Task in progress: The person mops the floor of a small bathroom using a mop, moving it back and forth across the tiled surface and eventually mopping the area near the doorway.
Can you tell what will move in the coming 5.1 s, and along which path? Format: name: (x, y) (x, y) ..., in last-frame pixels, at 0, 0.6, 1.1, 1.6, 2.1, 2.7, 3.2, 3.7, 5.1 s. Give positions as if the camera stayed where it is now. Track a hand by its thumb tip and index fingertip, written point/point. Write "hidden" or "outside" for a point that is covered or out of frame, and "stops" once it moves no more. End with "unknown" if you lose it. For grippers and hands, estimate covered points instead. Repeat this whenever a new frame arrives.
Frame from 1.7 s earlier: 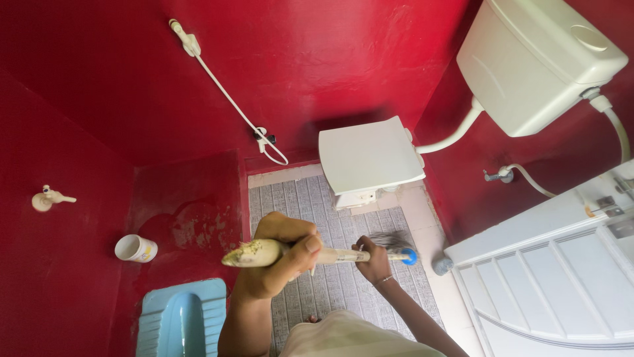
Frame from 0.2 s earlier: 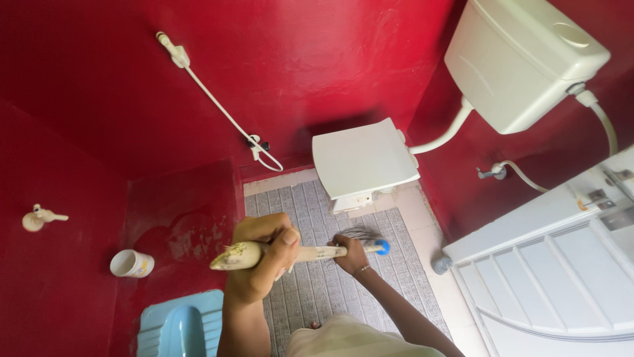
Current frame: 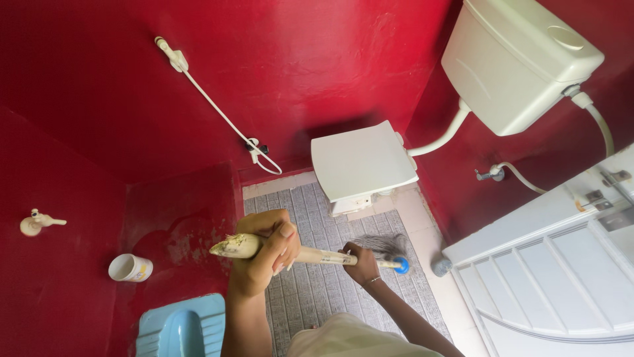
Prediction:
string mop with wooden handle and blue cap: (345, 259) (300, 298) (304, 289) (363, 247) (370, 247) (403, 257) (424, 265) (425, 258) (406, 302)
left hand: (290, 224)/(277, 252) (350, 308)/(316, 326) (295, 270)/(282, 296) (401, 241)/(377, 257) (405, 231)/(387, 257) (437, 240)/(415, 266) (459, 246)/(432, 271) (468, 244)/(435, 261) (467, 307)/(432, 289)
right hand: (339, 254)/(345, 257) (353, 291)/(311, 321) (299, 298)/(297, 294) (388, 238)/(376, 252) (371, 240)/(360, 240) (416, 241)/(406, 260) (462, 245)/(429, 265) (468, 252)/(433, 262) (390, 284)/(392, 284)

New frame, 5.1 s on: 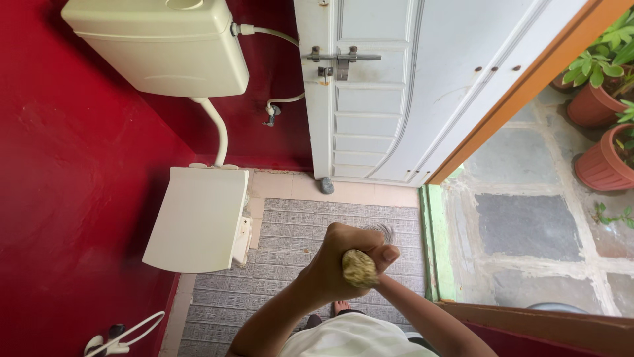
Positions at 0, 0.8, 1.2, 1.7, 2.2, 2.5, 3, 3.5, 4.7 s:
string mop with wooden handle and blue cap: (361, 266) (351, 211) (367, 209) (306, 226) (318, 207) (353, 213) (332, 209) (312, 192) (298, 222)
left hand: (394, 251)/(369, 267) (360, 154)/(341, 177) (369, 147)/(351, 170) (389, 193)/(378, 204) (336, 142)/(324, 165) (333, 149)/(315, 171) (341, 201)/(330, 215) (321, 178)/(326, 170) (358, 186)/(344, 200)
right hand: (337, 257)/(338, 254) (346, 212)/(353, 217) (359, 206)/(365, 204) (277, 229)/(287, 236) (308, 204)/(316, 202) (358, 212)/(361, 213) (295, 217)/(299, 222) (282, 232)/(279, 231) (277, 231)/(293, 234)

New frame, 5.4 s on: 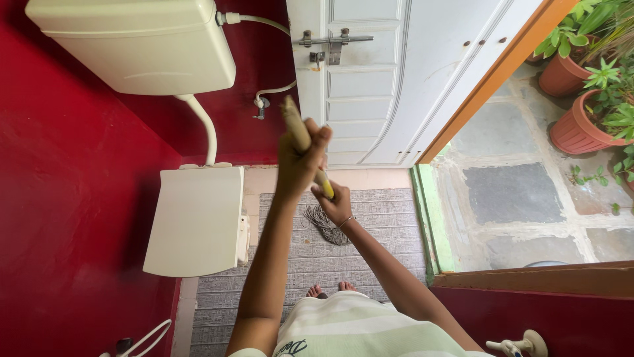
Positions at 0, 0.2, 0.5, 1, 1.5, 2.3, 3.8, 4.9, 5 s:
string mop with wooden handle and blue cap: (327, 190) (340, 188) (338, 194) (315, 193) (300, 196) (329, 221) (353, 240) (320, 218) (321, 220)
left hand: (330, 128)/(318, 150) (355, 138)/(333, 158) (356, 139)/(338, 168) (347, 162)/(341, 173) (326, 178)/(320, 192) (360, 206)/(333, 224) (388, 239)/(363, 240) (276, 196)/(268, 210) (287, 196)/(274, 212)
right hand: (314, 190)/(318, 193) (324, 183)/(329, 185) (326, 194)/(327, 194) (288, 223)/(283, 217) (293, 191)/(284, 186) (289, 221)/(301, 226) (315, 217)/(322, 223) (308, 213)/(318, 217) (309, 210)/(320, 220)

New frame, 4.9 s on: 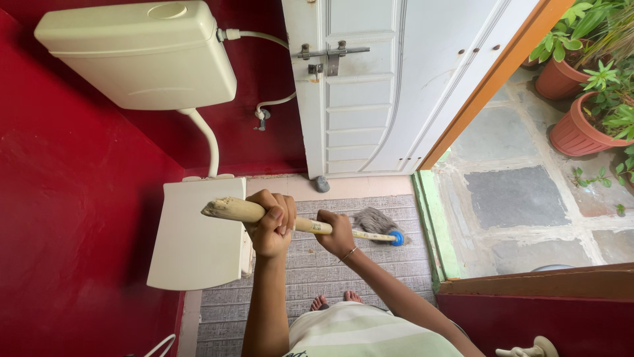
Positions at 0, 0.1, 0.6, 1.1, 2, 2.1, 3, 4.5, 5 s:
string mop with wooden handle and blue cap: (323, 228) (324, 229) (334, 255) (300, 248) (307, 250) (308, 258) (319, 229) (343, 230) (334, 263)
left hand: (279, 207)/(272, 222) (290, 207)/(278, 224) (377, 246)/(350, 258) (300, 211)/(291, 229) (393, 281)/(362, 285) (405, 290)/(377, 288) (260, 197)/(241, 222) (312, 213)/(301, 230) (369, 286)/(353, 283)
right hand: (311, 223)/(321, 227) (311, 220)/(323, 230) (301, 262)/(300, 257) (276, 249)/(277, 244) (295, 272)/(301, 272) (289, 270)/(295, 269) (310, 222)/(321, 229) (339, 230)/(339, 229) (317, 236)/(321, 237)

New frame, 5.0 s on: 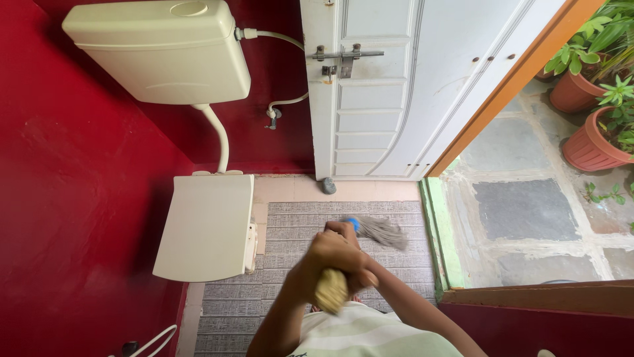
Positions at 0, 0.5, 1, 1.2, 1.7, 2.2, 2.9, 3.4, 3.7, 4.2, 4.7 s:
string mop with wooden handle and blue cap: (339, 260) (309, 266) (307, 244) (329, 238) (339, 258) (319, 260) (358, 229) (344, 255) (313, 252) (302, 236) (355, 228)
left hand: (374, 280)/(359, 276) (404, 273)/(390, 271) (287, 248)/(273, 245) (293, 220)/(282, 227) (390, 301)/(372, 301) (420, 289)/(417, 283) (367, 256)/(343, 261) (388, 251)/(357, 270) (424, 249)/(420, 251) (293, 209)/(278, 232) (349, 206)/(340, 225)
right hand: (323, 234)/(326, 235) (292, 274)/(294, 271) (300, 245)/(300, 242) (326, 236)/(329, 238) (313, 246)/(317, 243) (297, 264)/(304, 259) (350, 216)/(355, 223) (326, 234)/(328, 237) (288, 264)/(303, 263) (296, 247)/(293, 242) (349, 218)/(355, 226)

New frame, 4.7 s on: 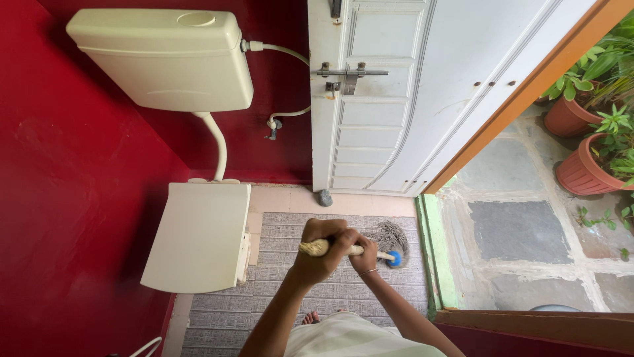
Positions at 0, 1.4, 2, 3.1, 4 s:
string mop with wooden handle and blue cap: (355, 250) (349, 231) (324, 254) (369, 230) (311, 256)
left hand: (352, 234)/(342, 252) (351, 211)/(336, 225) (408, 282)/(396, 278) (361, 217)/(347, 233) (390, 252)/(374, 259)
right hand: (347, 237)/(353, 245) (342, 229)/(343, 226) (300, 259)/(312, 259) (363, 224)/(367, 226) (288, 261)/(305, 258)

